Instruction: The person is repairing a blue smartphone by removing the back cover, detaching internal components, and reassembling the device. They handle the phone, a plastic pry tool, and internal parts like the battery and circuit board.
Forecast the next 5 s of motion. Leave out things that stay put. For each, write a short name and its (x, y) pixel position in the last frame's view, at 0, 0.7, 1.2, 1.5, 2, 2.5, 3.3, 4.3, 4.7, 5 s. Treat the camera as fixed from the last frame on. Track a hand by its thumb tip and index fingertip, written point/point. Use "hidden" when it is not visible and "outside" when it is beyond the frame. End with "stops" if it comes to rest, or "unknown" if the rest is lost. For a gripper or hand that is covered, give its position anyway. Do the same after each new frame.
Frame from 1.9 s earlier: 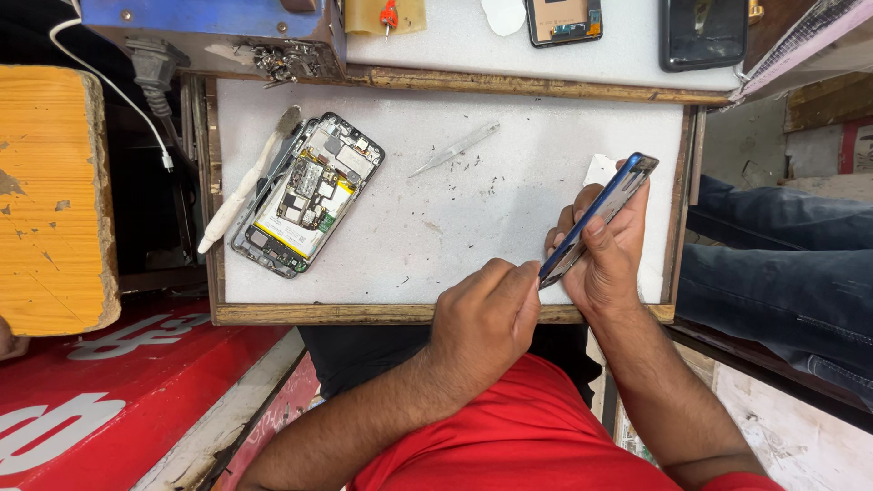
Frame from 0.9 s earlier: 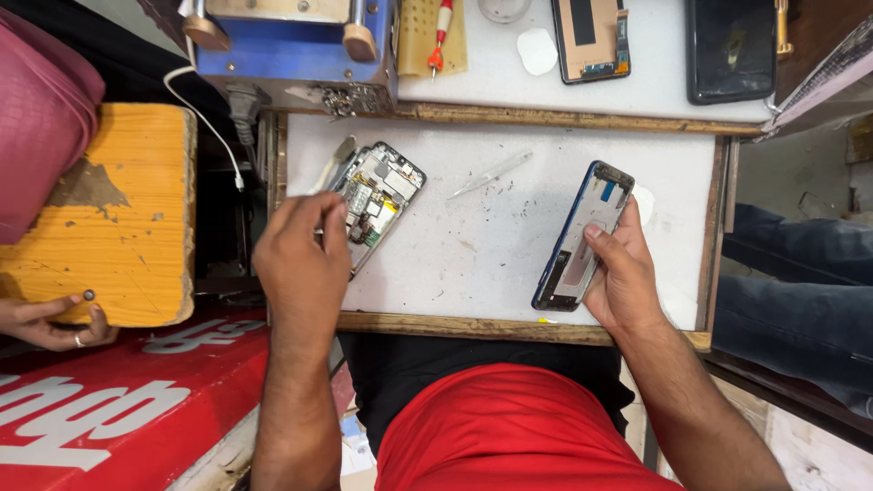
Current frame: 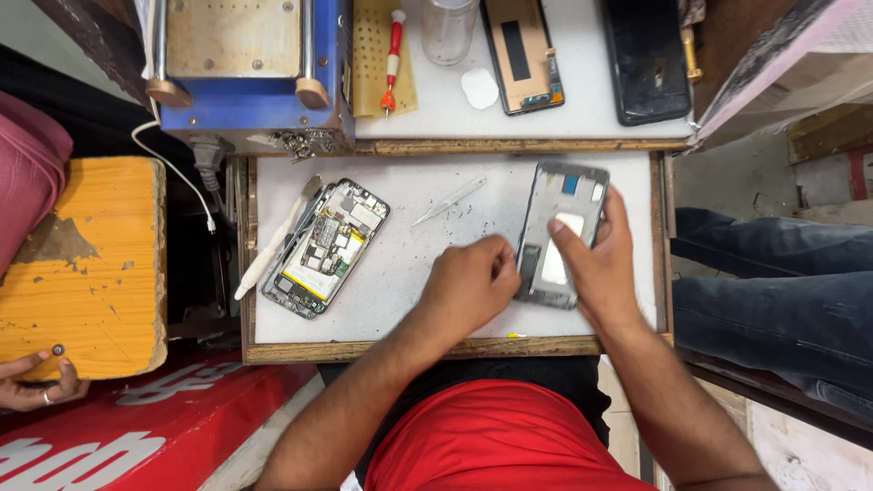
blue smartphone body without screen: (561, 236) (583, 74) (580, 107) (582, 65) (618, 134) (474, 248) (469, 307) (512, 357) (518, 359) (531, 374)
left hand: (512, 264)/(507, 264) (491, 54)/(484, 56) (536, 117)/(532, 124) (530, 66)/(530, 78) (493, 125)/(481, 138) (413, 265)/(423, 259) (478, 278)/(458, 262) (492, 330)/(498, 324) (490, 337)/(503, 312) (518, 357)/(514, 361)
right hand: (553, 225)/(579, 179) (581, 60)/(606, 11) (577, 91)/(607, 43) (583, 46)/(601, 7) (629, 127)/(655, 78) (574, 223)/(536, 216) (526, 294)/(498, 262) (551, 341)/(526, 333) (563, 315)/(537, 337) (548, 340)/(545, 363)

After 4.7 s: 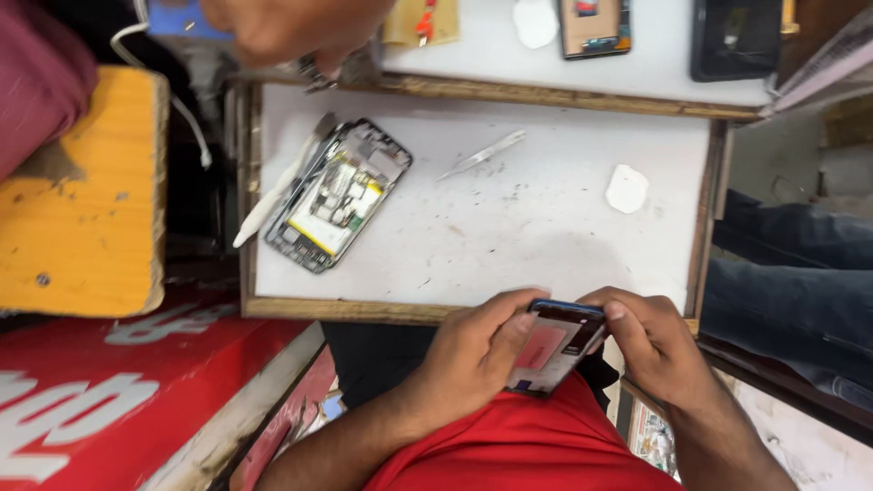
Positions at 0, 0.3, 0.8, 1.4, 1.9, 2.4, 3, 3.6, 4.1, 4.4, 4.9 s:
blue smartphone body without screen: (552, 345) (564, 362) (570, 381) (572, 371) (568, 230) (542, 234) (529, 226) (539, 216) stops
left hand: (529, 320)/(545, 292) (556, 344)/(548, 346) (561, 368)/(570, 361) (542, 367)/(540, 357) (536, 241)/(537, 209) (441, 174)/(439, 165) (283, 74)/(269, 66) (269, 77)/(265, 71) (500, 243)/(512, 222) (425, 174)/(424, 156) (318, 64)/(299, 84)
right hand: (610, 304)/(572, 322) (586, 327)/(577, 350) (603, 349)/(607, 378) (587, 326)/(594, 360) (605, 213)/(588, 212) (578, 217)/(562, 226) (557, 197)/(545, 206) (561, 185)/(549, 193) (563, 180)/(551, 191) (568, 177)/(556, 189) (572, 176)/(559, 188)

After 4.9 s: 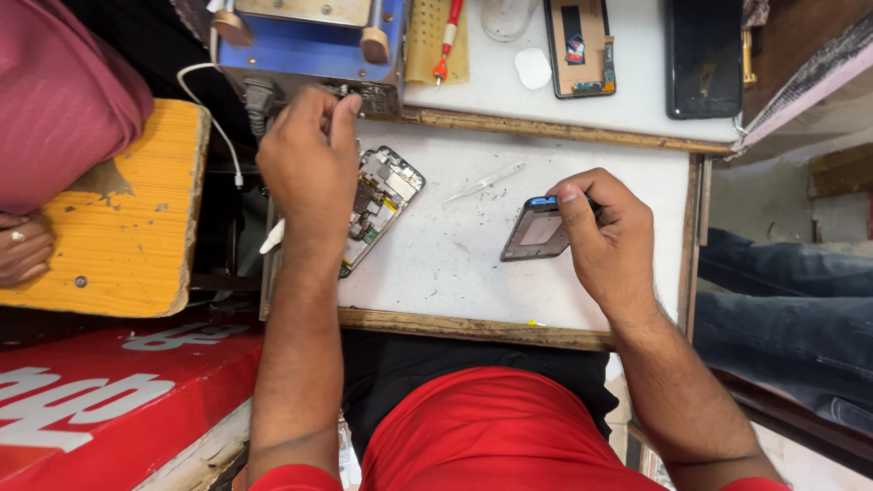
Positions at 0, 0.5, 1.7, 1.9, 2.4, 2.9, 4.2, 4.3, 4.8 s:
blue smartphone body without screen: (540, 228) (541, 229) (581, 235) (590, 231) (583, 231) (573, 235) (603, 257) (600, 250) (614, 249)
left hand: (352, 97)/(334, 112) (507, 231)/(516, 205) (539, 240)/(537, 222) (550, 241)/(548, 221) (551, 236)/(545, 218) (543, 234)/(543, 219) (560, 277)/(557, 263) (558, 273)/(557, 262) (581, 273)/(577, 262)
right hand: (562, 191)/(552, 203) (559, 190)/(551, 205) (632, 200)/(617, 221) (634, 201)/(617, 221) (620, 202)/(606, 224) (608, 214)/(595, 229) (542, 270)/(611, 261) (540, 262)/(604, 256) (557, 268)/(622, 252)

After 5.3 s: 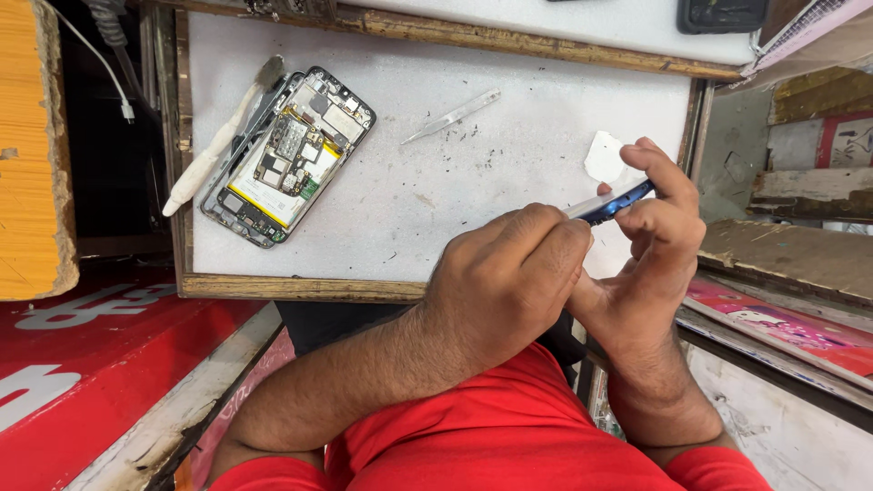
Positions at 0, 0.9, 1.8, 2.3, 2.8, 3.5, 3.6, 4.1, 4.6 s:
blue smartphone body without screen: (610, 205) (609, 193) (612, 200) (612, 178) (558, 204) (496, 323) (502, 323) (519, 328) (534, 330)
left hand: (571, 254)/(571, 239) (582, 233)/(583, 211) (592, 223)/(585, 209) (578, 213)/(573, 198) (322, 131)/(311, 129) (490, 275)/(494, 263) (496, 276)/(503, 264) (508, 284)/(507, 298) (520, 304)/(519, 307)
right hand: (552, 232)/(634, 210) (558, 212)/(620, 199) (546, 224)/(616, 212) (547, 205)/(628, 181) (604, 184)/(615, 159) (560, 282)/(525, 273) (559, 283)/(527, 274) (562, 305)/(531, 290) (566, 320)/(541, 309)

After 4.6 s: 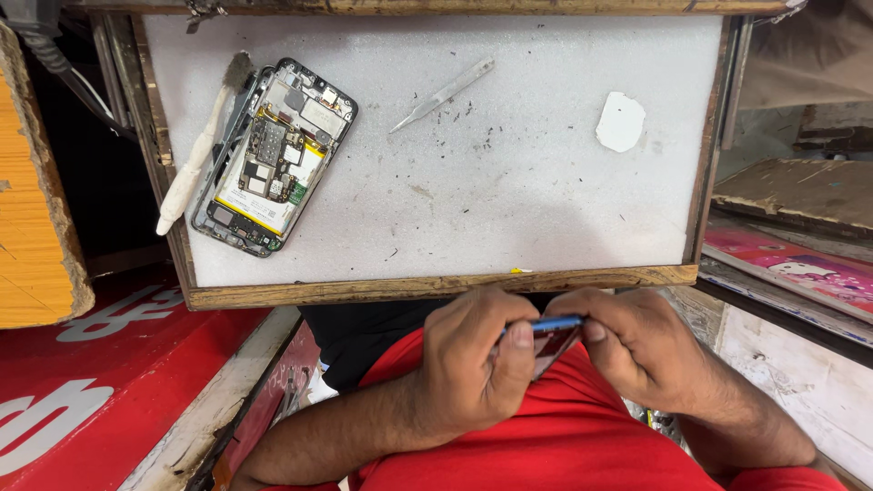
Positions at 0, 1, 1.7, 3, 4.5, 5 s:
blue smartphone body without screen: (546, 341) (541, 344) (544, 327) (530, 221) (532, 223) (532, 228)
silver metal tweezers: (443, 94) (443, 94) (399, 162) hidden hidden hidden
left hand: (524, 322)/(526, 320) (510, 251)/(511, 250) (385, 176)/(365, 177) (463, 216)/(465, 175) (469, 212)/(473, 172) (472, 210)/(474, 167)
right hand: (583, 324)/(555, 310) (599, 299)/(550, 301) (563, 296)/(545, 292) (501, 177)/(512, 158) (503, 171)/(513, 155) (497, 174)/(506, 157)

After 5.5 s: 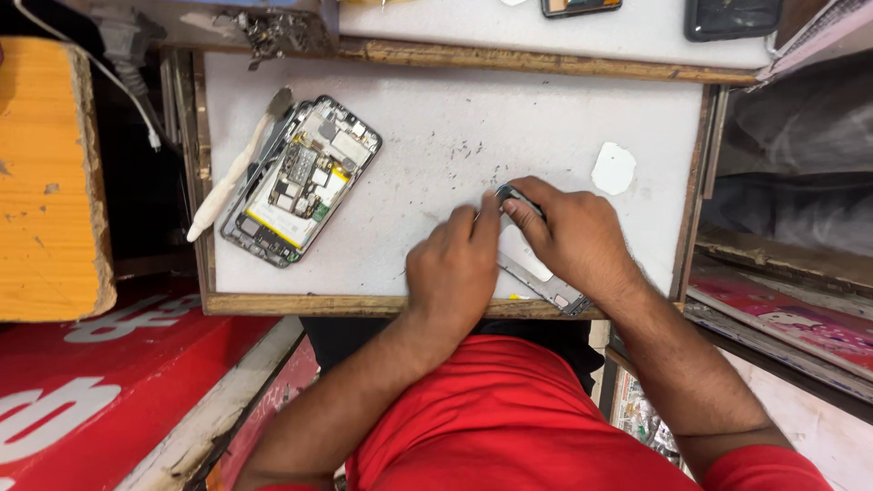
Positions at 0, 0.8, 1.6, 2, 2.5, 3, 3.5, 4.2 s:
blue smartphone body without screen: (535, 254) (537, 254) (537, 250) (549, 257) (546, 260) (540, 247) (537, 232) (530, 253)
silver metal tweezers: hidden hidden hidden (515, 204) (518, 211) (417, 221) (442, 268) (398, 265)
left hand: (483, 231)/(488, 194) (489, 224)/(491, 193) (488, 196)/(492, 168) (504, 204)/(500, 192) (512, 204)/(503, 195) (439, 236)/(416, 213) (471, 263)/(486, 231) (452, 256)/(449, 218)
right hand: (507, 205)/(514, 187) (505, 207)/(512, 188) (505, 217)/(514, 199) (519, 232)/(519, 196) (527, 233)/(522, 200) (549, 231)/(536, 199) (561, 227)/(561, 197) (606, 233)/(606, 170)

